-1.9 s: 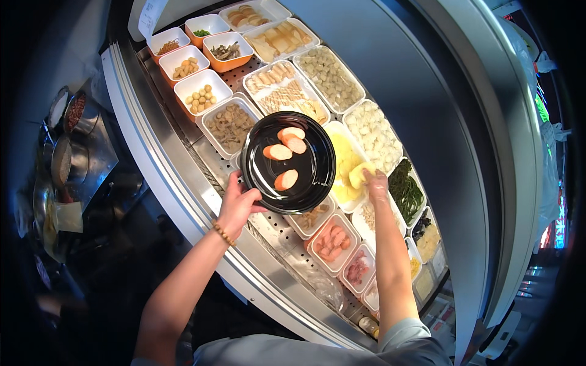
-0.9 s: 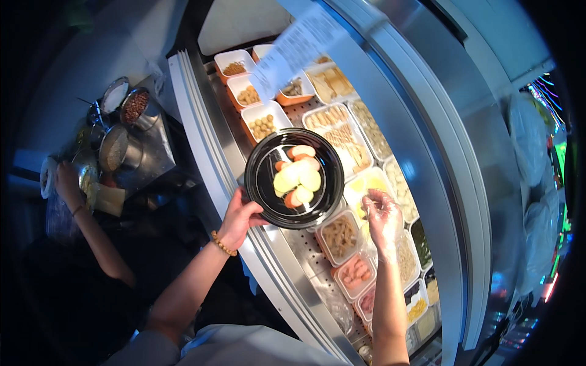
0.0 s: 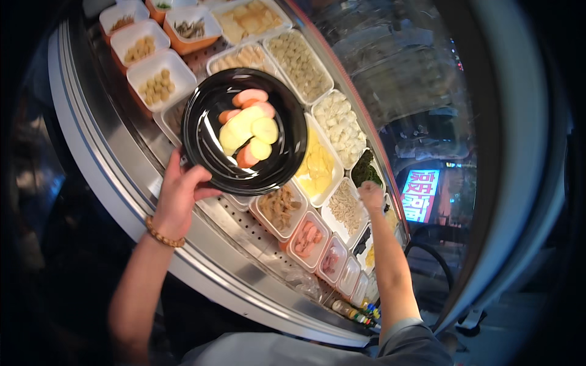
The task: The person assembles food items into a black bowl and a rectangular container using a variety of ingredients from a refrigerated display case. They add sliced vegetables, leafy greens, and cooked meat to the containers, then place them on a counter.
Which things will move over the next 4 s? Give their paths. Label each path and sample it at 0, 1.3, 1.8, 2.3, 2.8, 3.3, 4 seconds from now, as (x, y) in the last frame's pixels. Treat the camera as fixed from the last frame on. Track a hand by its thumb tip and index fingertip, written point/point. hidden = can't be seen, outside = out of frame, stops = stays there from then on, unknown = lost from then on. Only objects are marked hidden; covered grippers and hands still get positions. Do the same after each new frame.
black bowl: (244, 132) (280, 171) (298, 176) (307, 176) stops
yellow potato slices: (248, 131) (283, 168) (298, 175) (304, 176) (305, 176) stops
bunch of green seaweed strips: (365, 170) (348, 175) (364, 181) (368, 175) (372, 182) (349, 181) (374, 173)
left hand: (204, 170)/(199, 144) (254, 189)/(248, 172) (278, 192)/(260, 166) (290, 188)/(273, 167) (290, 188)/(271, 167) (292, 187)/(273, 166) (294, 189)/(280, 168)
right hand: (359, 189)/(363, 187) (356, 167)/(363, 161) (382, 170)/(384, 166) (391, 163)/(393, 161) (395, 168)/(397, 166) (358, 177)/(361, 170) (394, 166)/(398, 163)

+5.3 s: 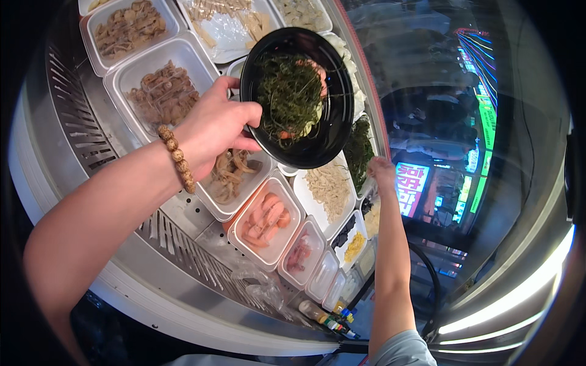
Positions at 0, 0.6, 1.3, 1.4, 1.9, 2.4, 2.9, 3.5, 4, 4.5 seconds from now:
left hand: (263, 114)/(246, 87) (268, 110)/(246, 81) (261, 106)/(234, 77) (259, 105)/(236, 76) (261, 104)/(234, 75) (263, 104)/(234, 75) (266, 102)/(242, 75) stops
right hand: (369, 160)/(371, 156) (353, 147)/(353, 142) (362, 165)/(360, 164) (362, 160)/(360, 159) (353, 168)/(356, 165) (359, 158)/(360, 156) (352, 161)/(355, 159) (345, 169)/(348, 161) (346, 166)/(349, 160) (358, 160)/(359, 157)

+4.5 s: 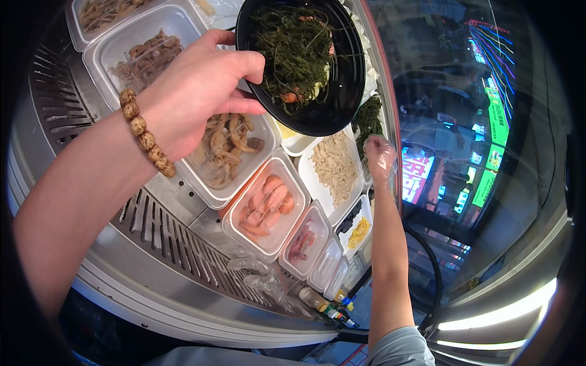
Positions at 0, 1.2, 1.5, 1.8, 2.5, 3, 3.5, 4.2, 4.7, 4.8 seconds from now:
black bowl: (300, 61) (299, 62) (300, 61) (298, 60) (303, 78) (304, 85) stops
yellow potato slices: (320, 88) (316, 88) (318, 87) (318, 82) (317, 92) (318, 99) stops
bunch of green seaweed strips: (292, 52) (291, 53) (292, 52) (289, 51) (294, 68) (296, 76) stops
left hand: (270, 70)/(238, 42) (270, 72)/(236, 43) (267, 71)/(236, 43) (269, 70)/(235, 42) (261, 67)/(264, 55) (254, 71)/(261, 61) (259, 70)/(262, 62) stops
right hand: (368, 145)/(369, 141) (366, 144)/(366, 145) (359, 149)/(360, 147) (373, 135)/(373, 131) (380, 133)/(377, 128) (378, 153)/(383, 147) (387, 148)/(388, 146) (375, 151)/(378, 149) stops

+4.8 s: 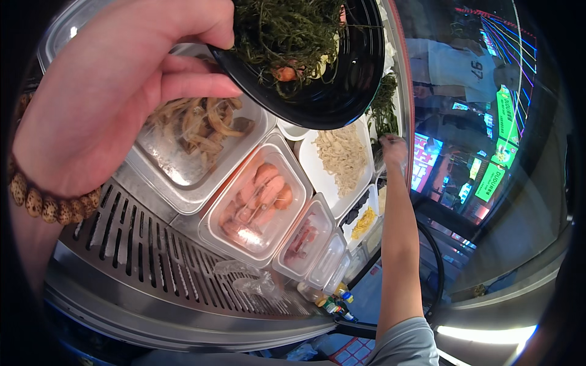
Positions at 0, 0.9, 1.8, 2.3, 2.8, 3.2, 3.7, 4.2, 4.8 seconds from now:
black bowl: (298, 48) (295, 60) (301, 61) (304, 62) (299, 61) (296, 60) (297, 59) (299, 55) (298, 52)
yellow potato slices: (321, 65) (319, 74) (324, 76) (327, 77) (323, 76) (320, 75) (321, 73) (319, 72) (317, 69)
bunch of green seaweed strips: (286, 34) (284, 48) (288, 49) (292, 49) (288, 49) (285, 49) (286, 48) (287, 44) (284, 42)
right hand: (384, 142)/(390, 137) (400, 140)/(399, 141) (410, 142)/(408, 141) (394, 148)/(397, 146) (405, 134)/(402, 131) (381, 136)/(385, 133) (401, 132)/(400, 133) (389, 124)/(388, 118) (378, 127)/(379, 122)

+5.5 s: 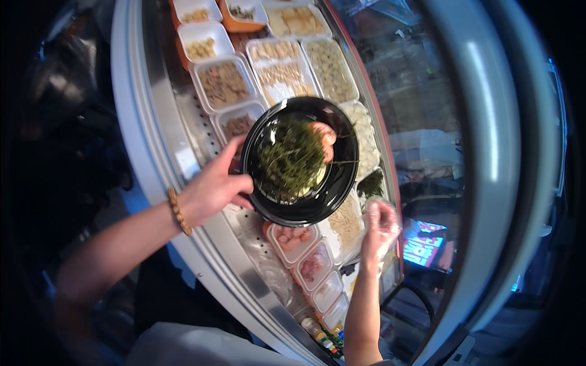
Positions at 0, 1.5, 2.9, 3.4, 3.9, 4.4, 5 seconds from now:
black bowl: (300, 161) (188, 117) (163, 26) (162, 26) (163, 25) (168, 27) (169, 26)
yellow potato slices: (312, 179) (204, 144) (182, 33) (178, 35) (180, 36) (186, 38) (187, 36)
bunch of green seaweed strips: (288, 157) (170, 117) (152, 25) (152, 27) (154, 25) (159, 28) (160, 27)
left hand: (254, 185)/(251, 141) (125, 159)/(134, 118) (111, 52)/(124, 37) (112, 50)/(125, 35) (113, 48)/(127, 33) (118, 48)/(132, 34) (119, 48)/(132, 33)
right hand: (368, 205)/(369, 201) (214, 121)/(208, 109) (128, 28)/(134, 22) (169, 62)/(177, 89) (173, 118)/(178, 139) (170, 116)/(175, 139) (164, 107)/(171, 130)

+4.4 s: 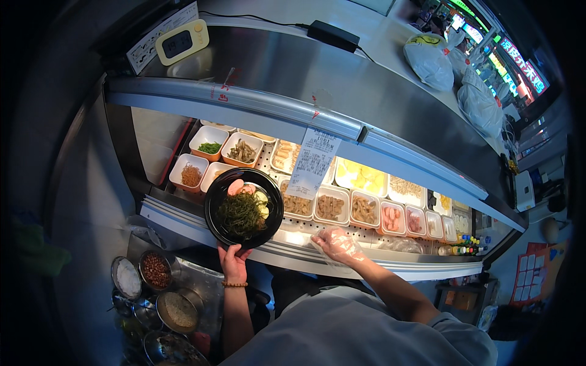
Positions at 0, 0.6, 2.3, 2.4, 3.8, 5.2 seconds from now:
black bowl: (244, 209) (243, 208) (243, 207) (243, 207) (242, 207) (196, 207)
yellow potato slices: (262, 203) (261, 202) (260, 202) (261, 202) (260, 202) (210, 197)
bunch of green seaweed strips: (239, 214) (238, 213) (238, 213) (238, 213) (238, 213) (194, 214)
left hand: (237, 245)/(224, 231) (237, 245)/(224, 231) (238, 245)/(223, 231) (238, 245)/(223, 231) (238, 244)/(222, 231) (203, 246)/(184, 239)
right hand: (315, 239)/(323, 242) (311, 239)/(319, 242) (309, 238)/(318, 242) (309, 238)/(318, 242) (310, 239)/(316, 239) (247, 168)/(252, 169)

